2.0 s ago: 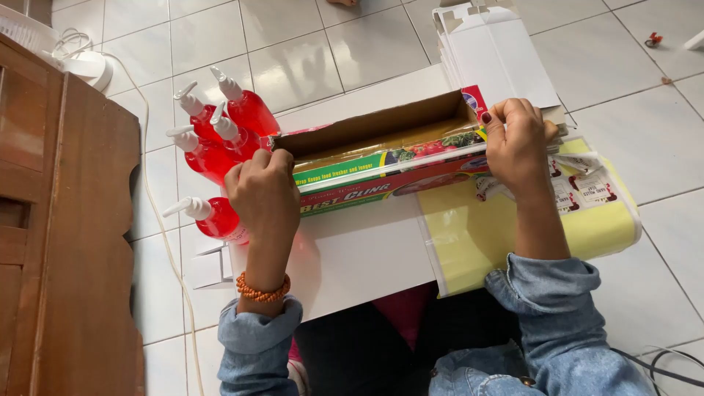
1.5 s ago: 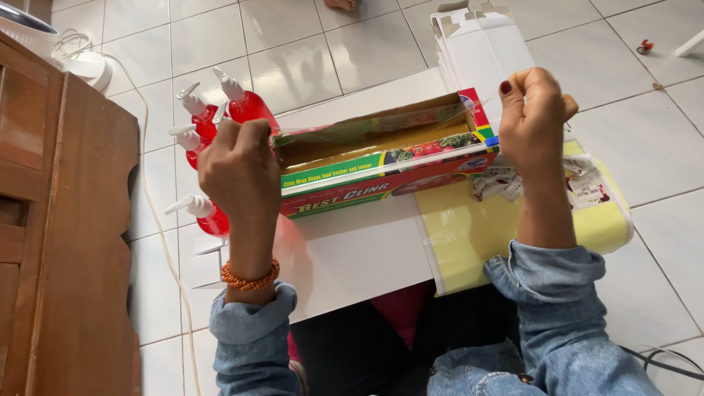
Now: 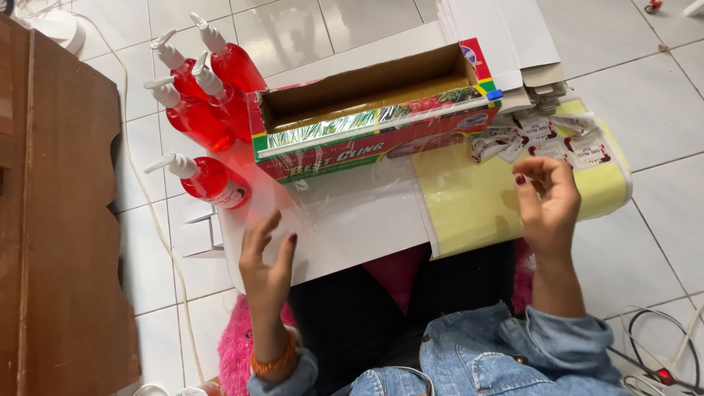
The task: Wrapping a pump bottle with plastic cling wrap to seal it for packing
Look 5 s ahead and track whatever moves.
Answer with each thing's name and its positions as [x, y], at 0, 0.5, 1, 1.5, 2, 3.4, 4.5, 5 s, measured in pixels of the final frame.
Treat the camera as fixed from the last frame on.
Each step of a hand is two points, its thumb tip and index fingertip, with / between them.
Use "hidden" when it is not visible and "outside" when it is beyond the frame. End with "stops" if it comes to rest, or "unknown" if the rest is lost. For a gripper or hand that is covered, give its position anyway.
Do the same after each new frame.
clear cling wrap sheet: [385, 192] [390, 167] [389, 170] [380, 145] [378, 132] [387, 220] [368, 208] [372, 213]
left hand: [294, 239]/[278, 214] [309, 189]/[300, 180] [306, 195]/[310, 212] [264, 165]/[265, 161] [251, 185]/[243, 178] [323, 298]/[321, 298] [229, 190]/[176, 183] [235, 188]/[179, 169]
right hand: [520, 182]/[526, 167] [472, 152]/[475, 136] [460, 155]/[464, 181] [477, 105]/[477, 130] [512, 129]/[509, 135] [473, 258]/[476, 256] [473, 249]/[475, 256] [481, 269]/[501, 261]

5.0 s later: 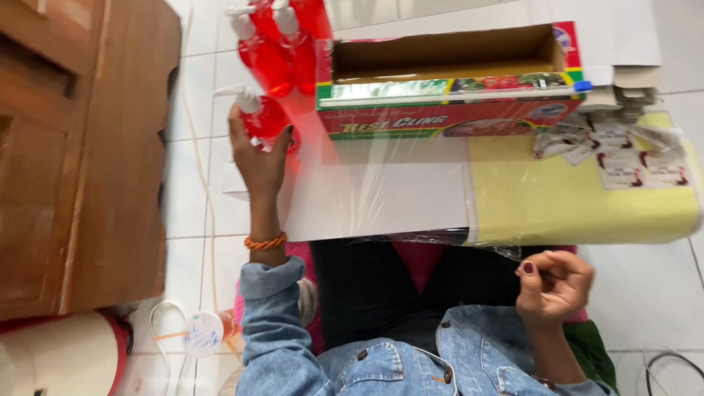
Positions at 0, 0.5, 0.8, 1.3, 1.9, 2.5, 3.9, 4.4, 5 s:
red pump bottle: [263, 119] [257, 124] [249, 154] [377, 253] [431, 219] [423, 209] [426, 200] [429, 196] [441, 196]
clear cling wrap sheet: [424, 187] [424, 187] [424, 187] [424, 187] [424, 187] [430, 171] [429, 164] [433, 162] [437, 158]
left hand: [293, 131]/[245, 98] [286, 133]/[234, 106] [278, 165]/[228, 142] [383, 296]/[357, 227] [375, 230]/[349, 193] [419, 240]/[421, 239] [416, 234]/[423, 229] [389, 221]/[424, 206] [437, 223]/[448, 196]
right hand: [531, 263]/[557, 259] [526, 264]/[526, 270] [470, 263]/[477, 246] [439, 277]/[419, 200] [449, 243]/[464, 204] [438, 228]/[447, 199] [450, 219]/[450, 198] [454, 216]/[452, 194] [460, 214]/[456, 191]

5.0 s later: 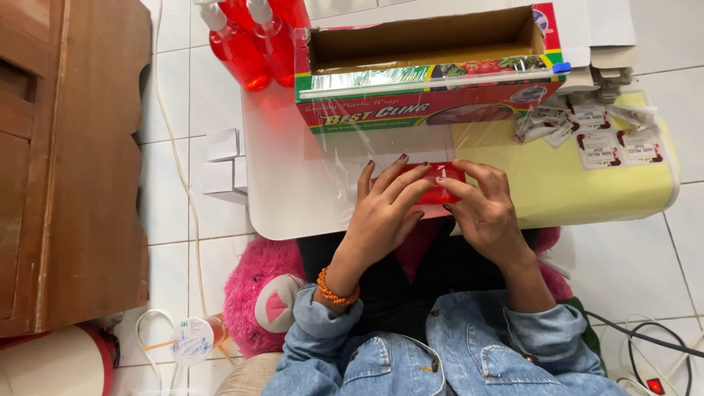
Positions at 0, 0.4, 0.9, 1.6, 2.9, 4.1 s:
left hand: [422, 212]/[430, 183] [414, 204]/[419, 191] [412, 203]/[416, 192] [413, 201]/[416, 190] [411, 198]/[415, 187] [395, 200]/[390, 205]
right hand: [444, 201]/[439, 178] [443, 223]/[461, 223] [453, 217]/[463, 219] [448, 213]/[466, 215] [455, 212]/[459, 212] [460, 196]/[462, 199]

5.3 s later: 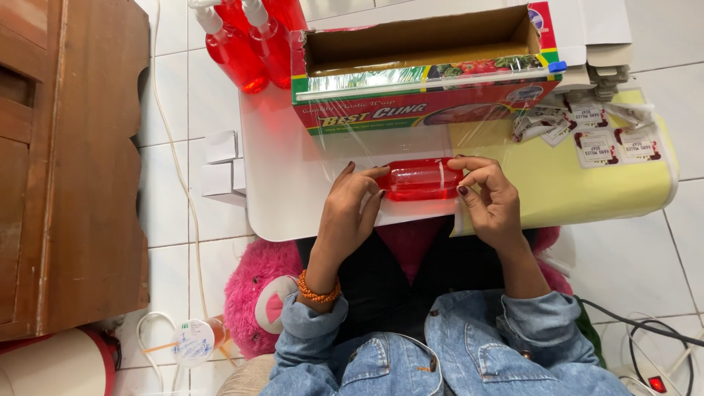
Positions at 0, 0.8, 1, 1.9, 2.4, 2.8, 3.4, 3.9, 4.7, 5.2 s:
left hand: [383, 190]/[377, 194] [386, 188]/[389, 188] [386, 189]/[390, 190] [380, 233]/[366, 221] [362, 229]/[361, 231] [352, 220]/[347, 226] [321, 174]/[316, 175] [320, 168]/[316, 175] [351, 178]/[349, 170] [368, 181]/[361, 179]
right hand: [457, 185]/[461, 189] [452, 182]/[470, 176] [459, 174]/[468, 178] [431, 194]/[436, 165] stops

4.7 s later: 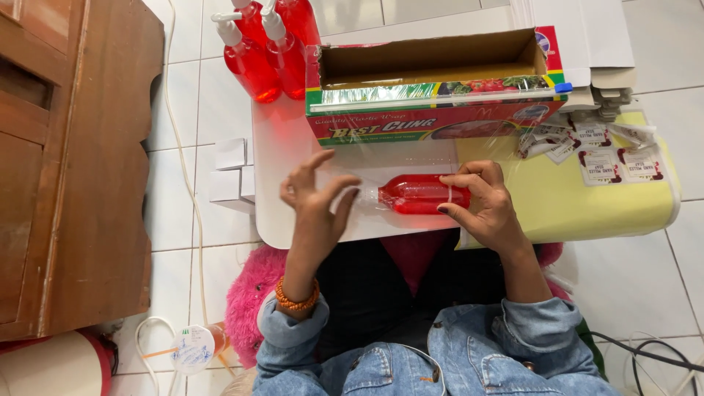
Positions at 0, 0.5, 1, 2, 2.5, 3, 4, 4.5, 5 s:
left hand: [360, 186]/[358, 178] [376, 190]/[370, 187] [379, 186]/[390, 173] [333, 176]/[335, 189] [341, 177]/[333, 188] [327, 174]/[333, 167] [359, 172]/[355, 174] [374, 167]/[366, 168] [375, 154]/[365, 151]

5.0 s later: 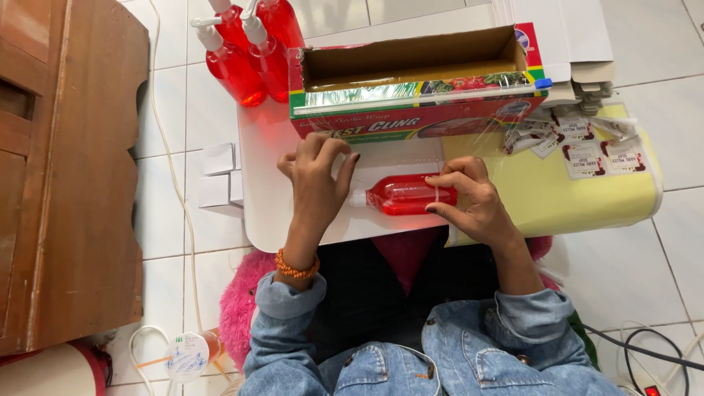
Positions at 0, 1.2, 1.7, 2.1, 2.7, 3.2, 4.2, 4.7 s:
left hand: [359, 155]/[348, 151] [349, 200]/[350, 196] [351, 188]/[351, 191] [356, 196]/[363, 193] [349, 184]/[351, 172] [351, 175]/[354, 139] [357, 188]/[370, 171] [374, 205]/[370, 202]
right hand: [423, 207]/[427, 181] [425, 218]/[427, 195] stops

